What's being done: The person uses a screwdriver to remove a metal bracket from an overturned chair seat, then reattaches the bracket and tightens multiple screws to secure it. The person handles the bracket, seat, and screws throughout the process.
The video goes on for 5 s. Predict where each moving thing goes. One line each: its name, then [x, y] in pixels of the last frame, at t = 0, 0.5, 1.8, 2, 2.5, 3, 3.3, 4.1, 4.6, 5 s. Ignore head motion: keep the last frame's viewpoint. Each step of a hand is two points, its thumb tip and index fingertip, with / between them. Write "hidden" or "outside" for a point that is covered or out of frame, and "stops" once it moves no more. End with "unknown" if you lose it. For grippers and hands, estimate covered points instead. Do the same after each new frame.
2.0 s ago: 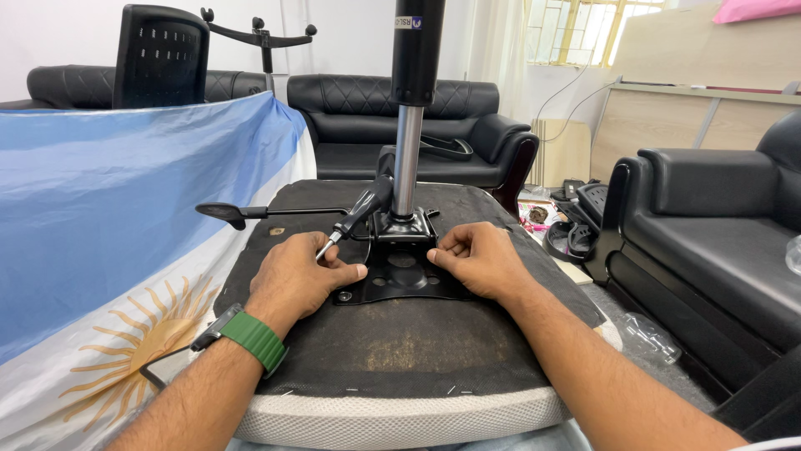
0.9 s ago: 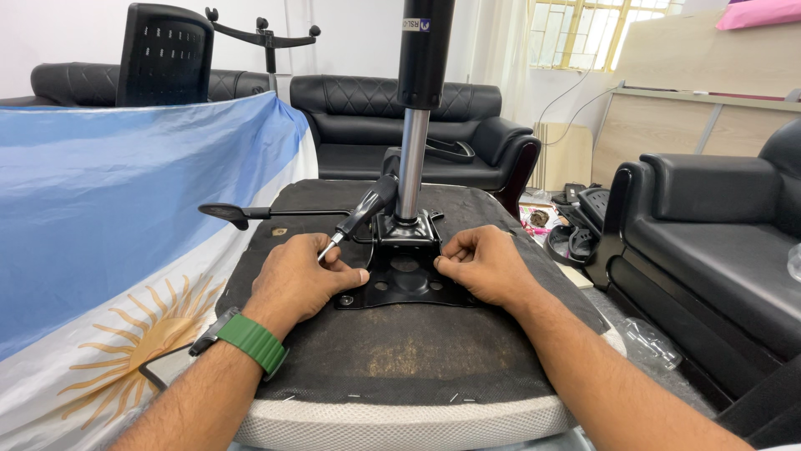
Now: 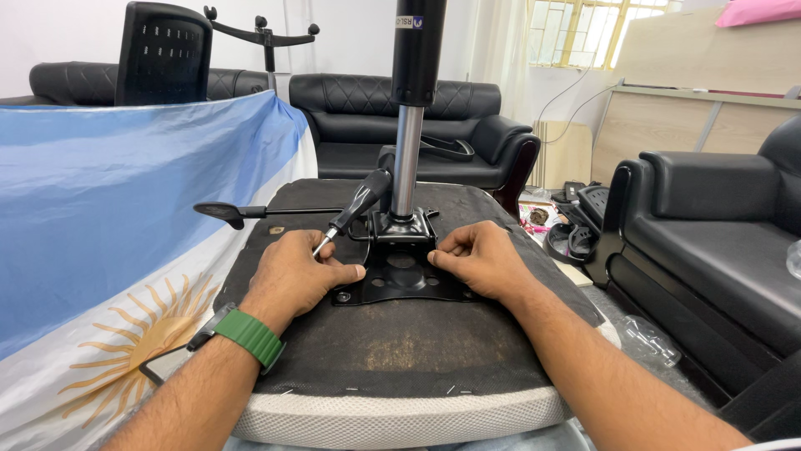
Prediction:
black-handled screwdriver: [349, 214] [350, 215] [271, 212] [245, 216] [79, 277] [4, 377] outside outside outside outside
left hand: [359, 275]/[328, 271] [363, 271]/[327, 271] [257, 233]/[272, 287] [223, 247]/[240, 301] [4, 308]/[38, 353] outside outside outside outside outside
right hand: [434, 258]/[440, 261] [439, 258]/[444, 256] [281, 266]/[292, 271] [221, 219]/[234, 269] [17, 292]/[37, 333] outside outside/[16, 421] outside outside outside

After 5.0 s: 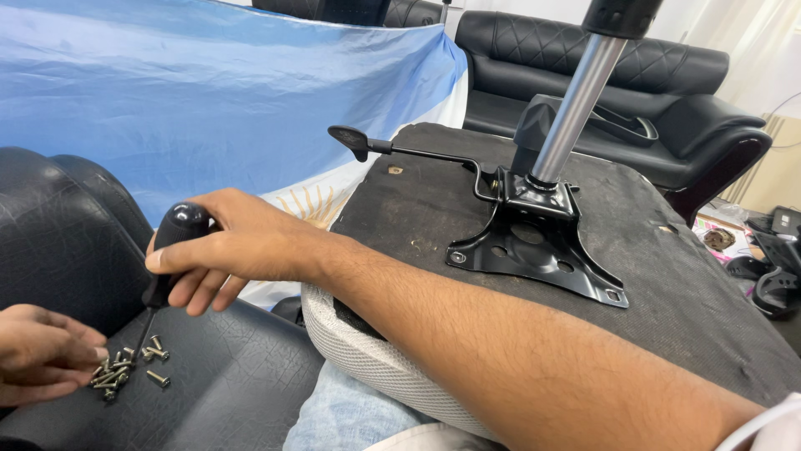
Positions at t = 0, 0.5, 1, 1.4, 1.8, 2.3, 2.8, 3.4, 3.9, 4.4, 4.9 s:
black-handled screwdriver: [163, 276] [278, 196] [432, 161] [495, 157] [527, 154] [562, 158] [551, 167] [556, 164] [580, 157] [585, 159] [581, 167]
small metal screw: hidden [167, 239] [270, 242] [371, 244] [465, 246] [466, 254] stops
left hand: [102, 356]/[98, 353] [144, 226]/[175, 236] [373, 159]/[377, 178] [474, 212]/[473, 229] [473, 229]/[465, 241] [472, 239]/[469, 253] [462, 238]/[467, 247] [467, 273]/[465, 259] [472, 241]/[471, 247] [472, 245]/[469, 248] [470, 248]/[462, 248]
right hand: [151, 258]/[157, 259] [283, 115]/[296, 172] [467, 74]/[457, 135] [507, 59]/[504, 127] [556, 43]/[549, 119] [621, 56]/[587, 126] [602, 69]/[574, 139] [618, 70]/[577, 138] [676, 63]/[614, 131] [690, 81]/[616, 108] [678, 91]/[618, 121]

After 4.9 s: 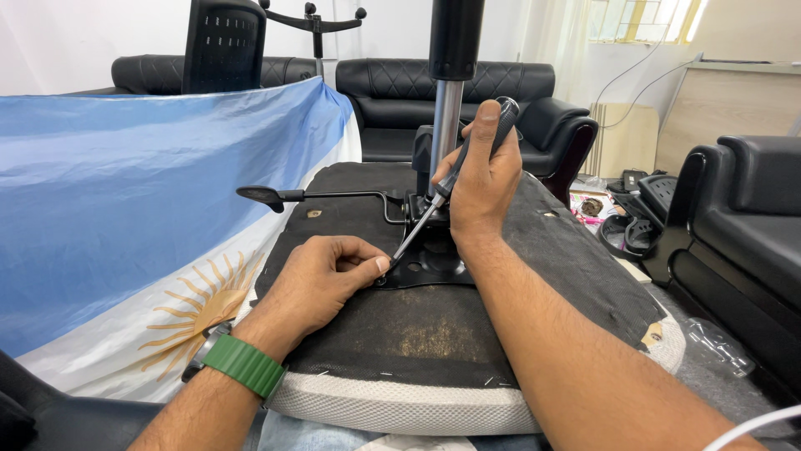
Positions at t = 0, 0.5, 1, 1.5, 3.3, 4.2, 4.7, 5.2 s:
black-handled screwdriver: [449, 179] [453, 179] [452, 181] [447, 179] [434, 179] [408, 174] [386, 167] [378, 166]
left hand: [384, 266]/[381, 267] [382, 258]/[379, 272] [381, 261]/[375, 275] [381, 266]/[371, 276] [380, 285]/[374, 270] stops
right hand: [490, 114]/[466, 139] [502, 116]/[474, 138] [499, 117]/[471, 141] [488, 115]/[465, 140] [470, 111]/[448, 135] [410, 98]/[410, 125] [361, 101]/[376, 124] [355, 99]/[364, 118]

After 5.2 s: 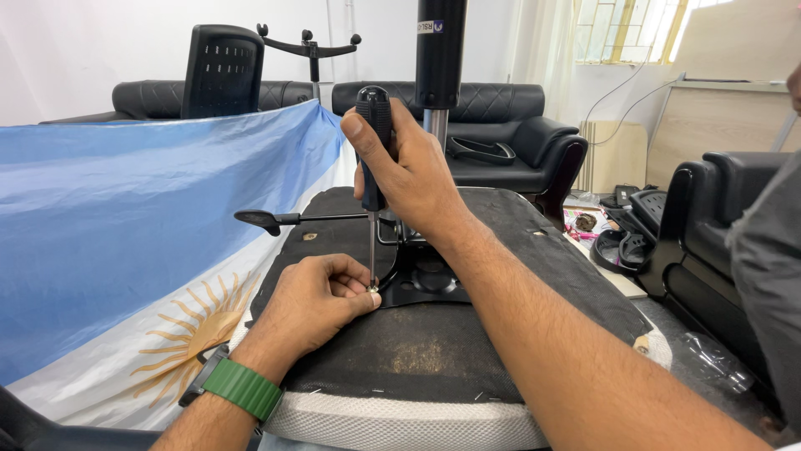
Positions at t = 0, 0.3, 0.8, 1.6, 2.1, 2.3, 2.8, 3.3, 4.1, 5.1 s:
right hand: [349, 126]/[359, 142] [351, 133]/[365, 131] [372, 126]/[375, 128] [359, 137]/[349, 135] [361, 168]/[349, 127] [347, 169]/[352, 128] [333, 181]/[356, 131] [352, 199]/[343, 172] [341, 209]/[346, 190] [342, 200]/[348, 190]

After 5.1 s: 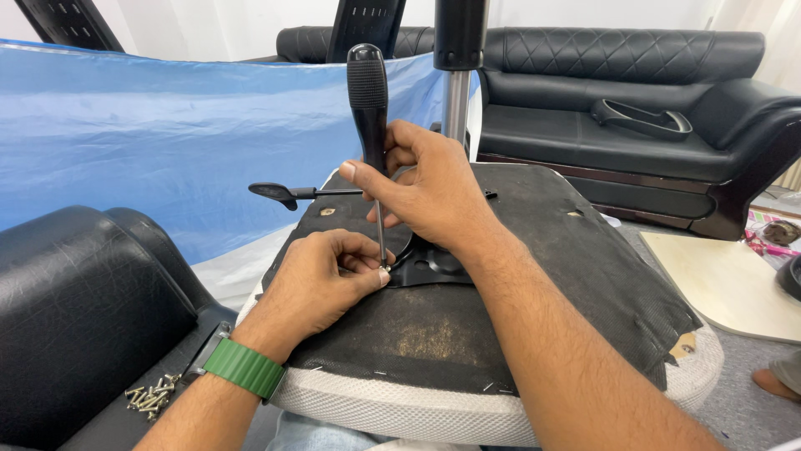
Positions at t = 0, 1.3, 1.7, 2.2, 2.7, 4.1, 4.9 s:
left hand: [384, 279]/[378, 263] [382, 252]/[384, 248] [384, 250]/[384, 243] [383, 249]/[382, 240] [386, 248]/[387, 240] [386, 252]/[386, 243] [385, 253]/[380, 245]
right hand: [346, 167]/[367, 157] [361, 173]/[372, 145] [349, 177]/[375, 147] [362, 181]/[368, 160] [361, 199]/[368, 165] [362, 203]/[378, 171] [365, 209]/[370, 165]

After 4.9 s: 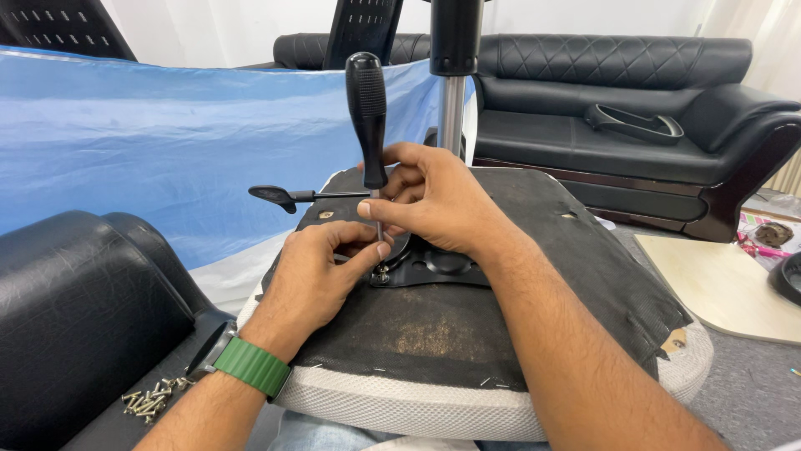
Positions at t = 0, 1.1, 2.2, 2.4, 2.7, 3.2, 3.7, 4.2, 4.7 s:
black-handled screwdriver: [373, 160] [386, 157] [390, 167] [384, 169] [385, 163] [386, 168] [390, 168] [403, 169] [404, 172]
left hand: [385, 253]/[380, 245] [386, 251]/[383, 243] [397, 253]/[395, 247] [396, 256]/[393, 251] [400, 252]/[393, 247] [404, 255]/[392, 247] [400, 259]/[393, 248] [399, 261]/[400, 243] [397, 258]/[400, 241]
right hand: [366, 209]/[371, 167] [369, 208]/[371, 192] [375, 210]/[385, 200] [376, 215]/[380, 206] [377, 210]/[385, 205] [377, 210]/[386, 204] [379, 214]/[384, 210] [383, 214]/[395, 222] [383, 213]/[391, 219]

